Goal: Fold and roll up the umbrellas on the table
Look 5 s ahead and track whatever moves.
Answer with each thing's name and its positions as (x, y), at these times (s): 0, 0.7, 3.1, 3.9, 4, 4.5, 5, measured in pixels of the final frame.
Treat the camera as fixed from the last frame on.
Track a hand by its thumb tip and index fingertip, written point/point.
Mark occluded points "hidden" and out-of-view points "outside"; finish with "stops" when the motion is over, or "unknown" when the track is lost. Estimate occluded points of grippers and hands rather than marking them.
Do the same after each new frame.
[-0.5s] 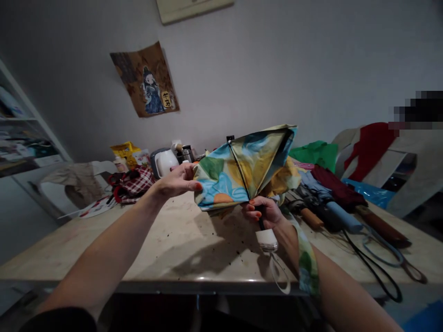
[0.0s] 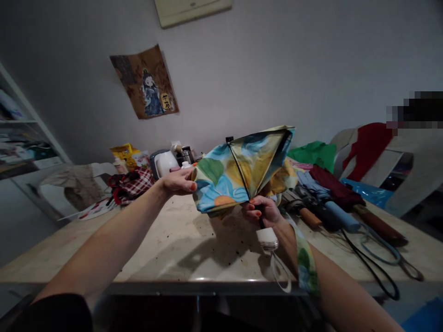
blue and yellow patterned umbrella with white handle: (244, 177) (257, 172) (227, 184) stops
left hand: (196, 188)/(205, 181) (200, 177)/(193, 178) unknown
right hand: (253, 202)/(255, 208) (262, 193)/(265, 198) (232, 214)/(233, 215) (295, 173)/(301, 160) (278, 183)/(285, 157) (258, 167)/(264, 173) unknown

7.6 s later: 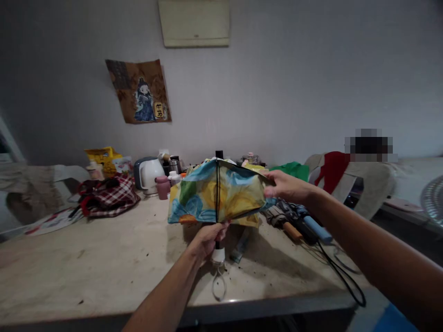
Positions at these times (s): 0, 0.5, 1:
right hand: (257, 196)/(253, 193) (240, 195)/(239, 196) (243, 205)/(243, 206)

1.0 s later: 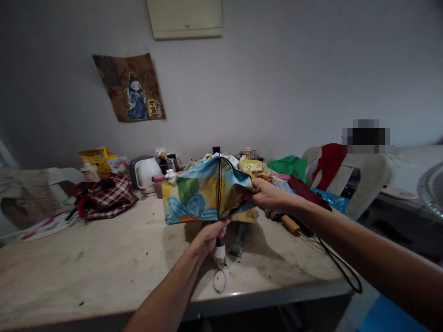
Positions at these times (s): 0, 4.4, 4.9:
blue and yellow patterned umbrella with white handle: (216, 196) (223, 200) (227, 201)
right hand: (240, 201)/(240, 202) (245, 191)/(243, 197) (255, 197)/(254, 207)

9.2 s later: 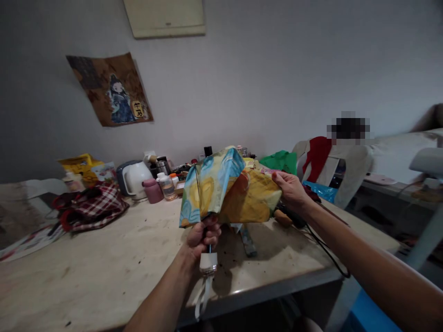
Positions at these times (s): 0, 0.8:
blue and yellow patterned umbrella with white handle: (220, 196) (204, 192)
left hand: (217, 219)/(207, 227) (206, 213)/(199, 223)
right hand: (272, 174)/(270, 181) (248, 215)/(248, 215)

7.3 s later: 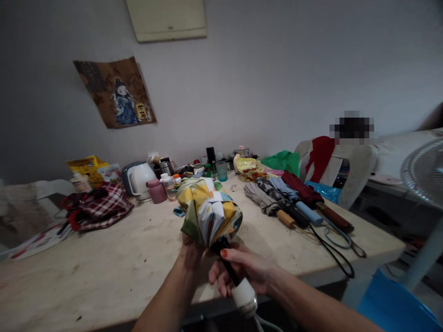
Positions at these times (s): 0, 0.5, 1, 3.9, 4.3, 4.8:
blue and yellow patterned umbrella with white handle: (211, 218) (219, 220) (221, 219) (223, 232) (218, 228) (222, 233)
left hand: (196, 215)/(205, 214) (188, 202)/(206, 196) (213, 210)/(216, 205) (213, 211)/(225, 211) (204, 213)/(222, 211) unknown
right hand: (222, 252)/(213, 265) (220, 258)/(228, 261) (229, 262)/(225, 250) (253, 208)/(254, 218) (238, 203)/(244, 215) (220, 217)/(226, 222)

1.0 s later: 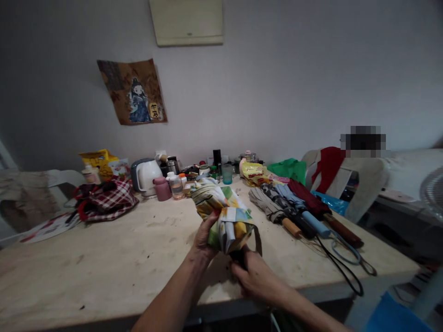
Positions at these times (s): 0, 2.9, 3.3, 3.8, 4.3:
blue and yellow patterned umbrella with white handle: (227, 222) (230, 235) (224, 231) (226, 236) (229, 233)
left hand: (220, 212)/(223, 207) (220, 213)/(232, 214) (211, 215)/(229, 214) unknown
right hand: (233, 266)/(229, 254) (264, 213)/(262, 223) (245, 207)/(250, 220) (226, 220)/(231, 226) (262, 232)/(260, 243)

